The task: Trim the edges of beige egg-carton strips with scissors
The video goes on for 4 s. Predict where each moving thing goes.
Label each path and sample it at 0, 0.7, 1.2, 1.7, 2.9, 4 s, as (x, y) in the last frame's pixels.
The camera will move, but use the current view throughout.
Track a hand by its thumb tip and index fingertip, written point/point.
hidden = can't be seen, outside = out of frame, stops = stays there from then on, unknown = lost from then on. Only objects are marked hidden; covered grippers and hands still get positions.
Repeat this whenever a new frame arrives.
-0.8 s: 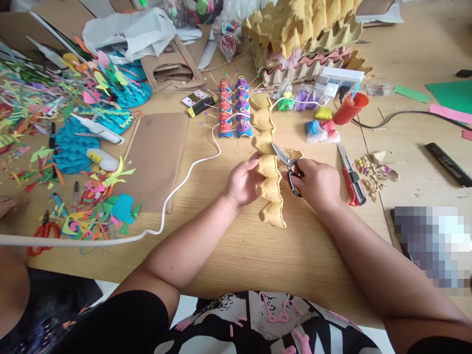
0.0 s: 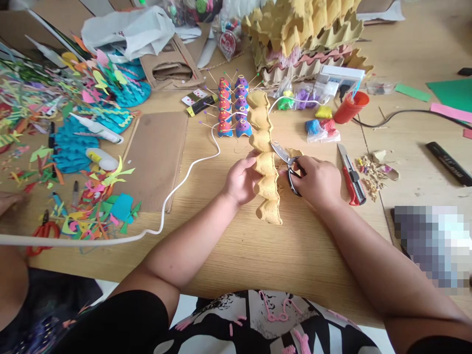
right hand: (283, 166)/(296, 173) (288, 171)/(296, 176) (285, 173)/(297, 179) (277, 167)/(298, 178) (271, 174)/(295, 181) (289, 159)/(289, 177)

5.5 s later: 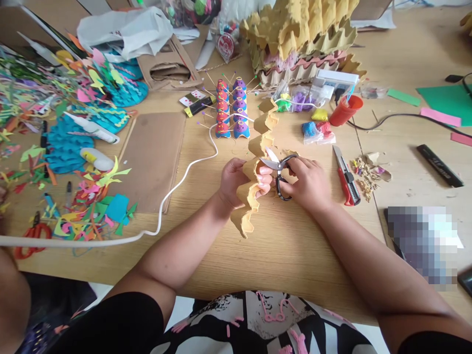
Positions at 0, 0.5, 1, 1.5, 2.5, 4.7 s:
yellow-beige egg-carton strip: (254, 167) (255, 167) (256, 164) (278, 166) (256, 178) hidden
black-handled scissors: (280, 167) (280, 165) (287, 161) (303, 157) (286, 169) (272, 186)
left hand: (247, 161)/(265, 151) (249, 161)/(263, 151) (249, 157)/(261, 151) (279, 174)/(278, 162) (251, 148)/(257, 152) unknown
right hand: (273, 176)/(281, 170) (279, 172)/(287, 169) (277, 168)/(291, 176) (280, 166)/(286, 167) (268, 173)/(290, 184) (258, 186)/(271, 191)

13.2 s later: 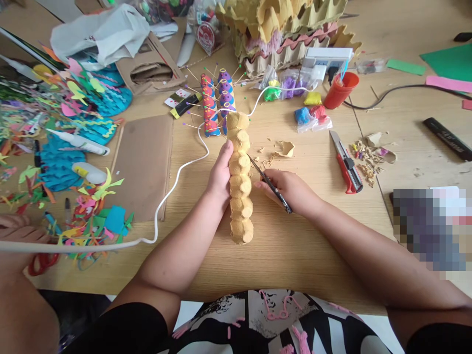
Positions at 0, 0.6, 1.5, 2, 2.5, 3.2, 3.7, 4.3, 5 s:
yellow-beige egg-carton strip: (240, 176) (238, 176) (250, 179) (254, 185) (255, 185) (256, 184) (254, 183) (248, 180) (242, 186)
black-handled scissors: (266, 180) (266, 179) (287, 154) (290, 148) (288, 150) (286, 151) (286, 150) (278, 160) (271, 166)
left hand: (226, 134)/(246, 150) (222, 132)/(240, 145) (240, 140)/(253, 143) (257, 148)/(266, 149) (255, 148)/(265, 149) (251, 150)/(262, 142) (250, 149)/(258, 147) (239, 141)/(247, 141) (223, 141)/(245, 155)
right hand: (255, 183)/(268, 188) (256, 182)/(268, 188) (260, 163)/(274, 156) (264, 165)/(276, 148) (265, 162)/(275, 148) (263, 167)/(272, 151) (264, 164)/(274, 152) (259, 170)/(269, 161) (266, 173)/(265, 159)

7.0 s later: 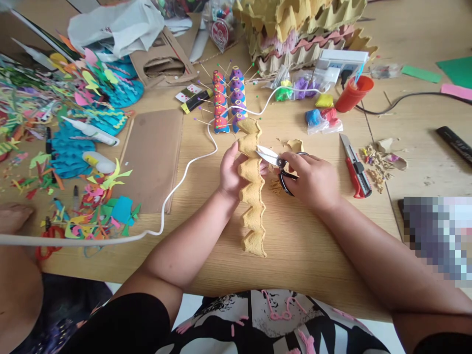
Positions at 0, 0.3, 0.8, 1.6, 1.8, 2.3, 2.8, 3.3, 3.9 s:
yellow-beige egg-carton strip: (251, 184) (254, 184) (262, 184) (264, 182) (261, 180) (248, 183) (247, 182) (249, 181) (261, 170)
left hand: (236, 138)/(254, 148) (237, 138)/(257, 149) (239, 137)/(263, 147) (237, 139)/(259, 141) (236, 137)/(254, 143) (233, 137)/(253, 145) (232, 137)/(250, 143) (231, 135)/(250, 147) (247, 142)/(253, 143)
right hand: (284, 169)/(279, 157) (283, 169)/(280, 156) (283, 167)/(281, 154) (279, 167)/(284, 159) (279, 164)/(283, 158) (276, 170)/(277, 160) (274, 173)/(276, 162) (271, 175)/(275, 167) (270, 166)/(280, 157)

